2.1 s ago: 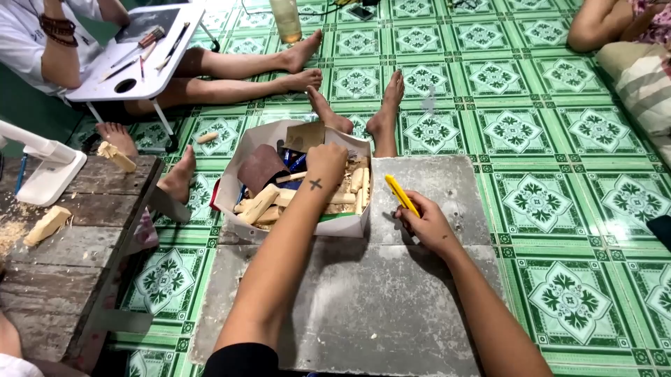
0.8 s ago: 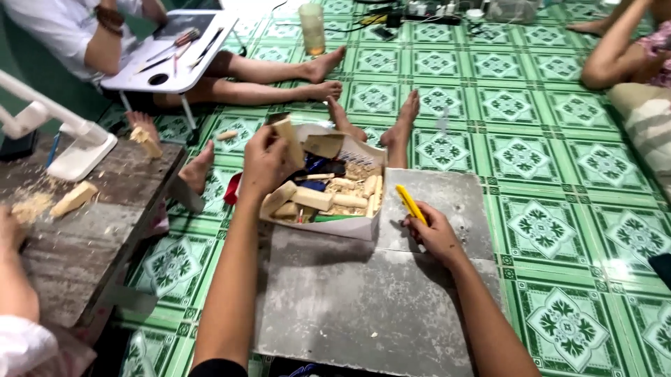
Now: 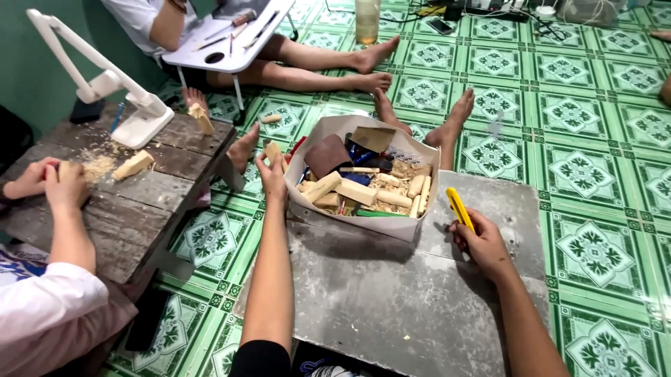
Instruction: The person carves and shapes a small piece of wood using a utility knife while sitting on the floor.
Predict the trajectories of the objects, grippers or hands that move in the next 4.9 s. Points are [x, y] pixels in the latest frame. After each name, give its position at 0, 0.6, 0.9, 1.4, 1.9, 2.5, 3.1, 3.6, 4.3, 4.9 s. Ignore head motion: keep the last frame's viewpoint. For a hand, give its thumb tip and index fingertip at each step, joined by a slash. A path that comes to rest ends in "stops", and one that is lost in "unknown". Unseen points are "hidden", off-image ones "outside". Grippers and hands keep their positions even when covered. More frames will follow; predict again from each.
yellow utility knife: [460, 210] [458, 208] [461, 208] [460, 208] [468, 205] [475, 206] [492, 206] [488, 209] stops
short pale wood piece: [275, 155] [276, 157] [274, 156] [273, 158] [275, 156] [258, 154] hidden hidden [410, 171] [410, 171]
left hand: [277, 152]/[266, 152] [285, 152]/[271, 153] [273, 152]/[271, 151] [278, 152]/[270, 153] [277, 155]/[284, 158] [254, 149]/[255, 144] [414, 170]/[413, 153] [423, 198]/[423, 184] [404, 204]/[414, 198] [426, 187]/[421, 182]
right hand: [461, 227]/[454, 211] [461, 225]/[452, 210] [462, 226]/[454, 211] [462, 227]/[453, 213] [465, 221]/[456, 213] [473, 220]/[467, 210] [488, 218]/[481, 207] [485, 222]/[477, 211] stops

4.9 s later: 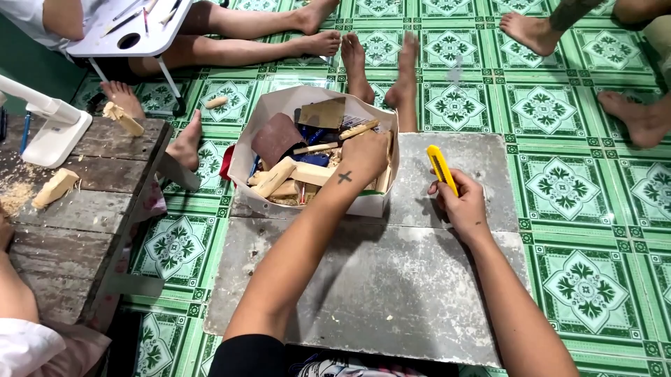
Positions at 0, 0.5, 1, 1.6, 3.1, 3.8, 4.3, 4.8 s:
yellow utility knife: [442, 171] [447, 162] [443, 158] [454, 157] [449, 168] [415, 221] [392, 242] [393, 240]
tapered wooden figure with drawn markings: hidden [373, 133] [391, 233] [383, 235] [365, 263] [366, 230] stops
left hand: [382, 154]/[377, 150] [365, 128]/[362, 122] [385, 202]/[388, 213] [372, 244]/[404, 225] [353, 282]/[389, 268] [387, 256]/[384, 222] [392, 254]/[385, 221] [391, 249]/[384, 213]
right hand: [441, 185]/[433, 173] [442, 192]/[445, 156] [442, 182]/[453, 151] [459, 170]/[461, 149] [445, 182]/[443, 171] [406, 231]/[407, 212] [392, 251]/[402, 241] [391, 249]/[403, 240]

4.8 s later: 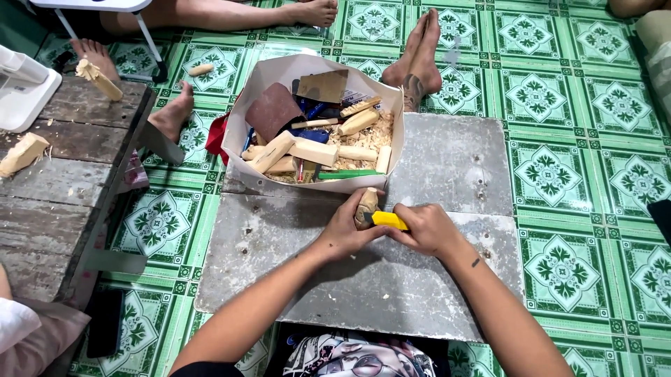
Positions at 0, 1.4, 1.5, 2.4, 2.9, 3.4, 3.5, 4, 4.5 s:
yellow utility knife: [390, 220] [410, 200] [411, 198] [413, 196] stops
tapered wooden figure with drawn markings: [366, 208] [367, 210] [368, 207] [375, 221] [376, 220] [376, 216] [375, 218] [377, 220] [379, 224]
left hand: [390, 228]/[384, 192] [361, 222]/[380, 188] [365, 220]/[378, 183] [382, 236]/[361, 209] [383, 236]/[362, 209] [380, 233]/[363, 202] [375, 237]/[362, 208] [379, 240]/[369, 210] [382, 244]/[377, 218]
right hand: [388, 228]/[400, 220] [404, 205]/[412, 206] [405, 203]/[411, 204] [407, 200]/[408, 202] [407, 199]/[408, 199] [407, 197]/[408, 199] [404, 203]/[410, 200] [404, 202]/[407, 195] [406, 203]/[409, 191]

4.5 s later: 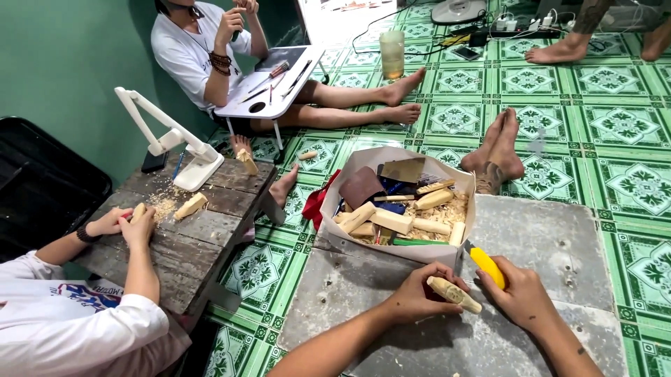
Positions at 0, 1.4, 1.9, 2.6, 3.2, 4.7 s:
yellow utility knife: [488, 267] [499, 264] [511, 255] [511, 255] [507, 258] [506, 262]
white paper bag of wood pieces: [398, 206] [402, 207] [392, 221] stops
tapered wooden figure with drawn markings: [454, 294] [446, 206] stops
long pale wood block: [356, 218] [356, 218] [356, 218] [356, 218] [378, 272] hidden
left hand: [456, 313]/[451, 286] [409, 276]/[409, 263] [418, 309]/[420, 287] [434, 295]/[427, 278] [371, 282]/[374, 268] [385, 224]/[390, 223]
right hand: [484, 277]/[487, 265] [492, 271]/[491, 267] [504, 265]/[504, 269] [503, 265]/[508, 275] [499, 263]/[505, 277] [500, 269]/[504, 281]

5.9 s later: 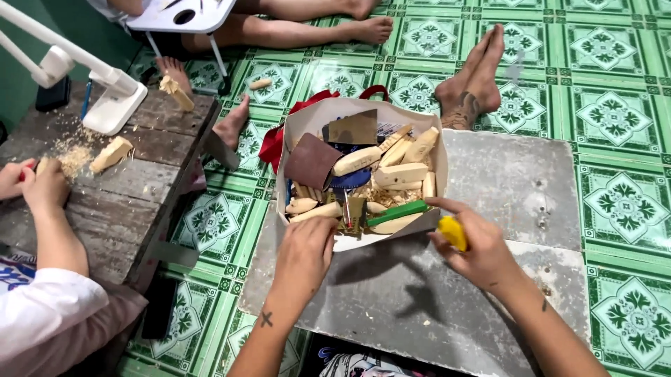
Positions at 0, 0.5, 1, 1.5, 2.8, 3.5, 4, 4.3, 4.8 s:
yellow utility knife: [453, 232] [430, 242] [430, 242] [425, 240] [425, 235] [480, 210] [463, 157] [533, 180] hidden
white paper bag of wood pieces: [363, 173] [356, 171] [356, 171] [361, 170] [361, 172] [370, 172] [364, 168] [407, 178] [543, 235]
long pale wood block: [317, 213] [317, 213] [317, 213] [317, 213] [330, 216] [296, 197] [317, 224] [265, 221] [289, 235]
left hand: [334, 232]/[340, 225] [331, 219]/[334, 197] [365, 197]/[370, 199] [358, 195]/[358, 193] [324, 223]/[322, 212] [270, 185]/[293, 170] [296, 208]/[322, 193] [242, 207]/[270, 194] [283, 221]/[298, 210]
right hand: [431, 232]/[447, 231] [419, 249]/[426, 235] [415, 251]/[424, 235] [415, 249]/[423, 234] [410, 243]/[424, 230] [452, 213]/[468, 192] [455, 171]/[450, 155] [522, 193]/[522, 176] unknown

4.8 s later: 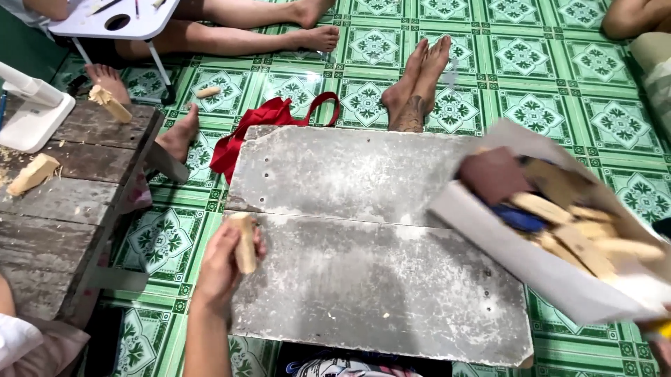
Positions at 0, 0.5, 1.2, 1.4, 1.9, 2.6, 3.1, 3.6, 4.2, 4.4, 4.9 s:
yellow utility knife: hidden hidden [575, 351] [637, 334] [405, 237] stops
white paper bag of wood pieces: [485, 226] [622, 276] [538, 267] stops
long pale wood block: [244, 242] [287, 236] [283, 235] [301, 226] [348, 207] [329, 205] [331, 202] stops
maroon sandpaper: [493, 174] [493, 174] [493, 174] [493, 174] [493, 174] [493, 174] [493, 174] [493, 174] [563, 237] [552, 249] [498, 253]
left hand: [239, 230]/[254, 218] [288, 227]/[296, 225] [283, 226]/[292, 224] [308, 225]/[313, 215] [351, 213]/[346, 195] [334, 212]/[326, 194] [335, 209]/[327, 188] stops

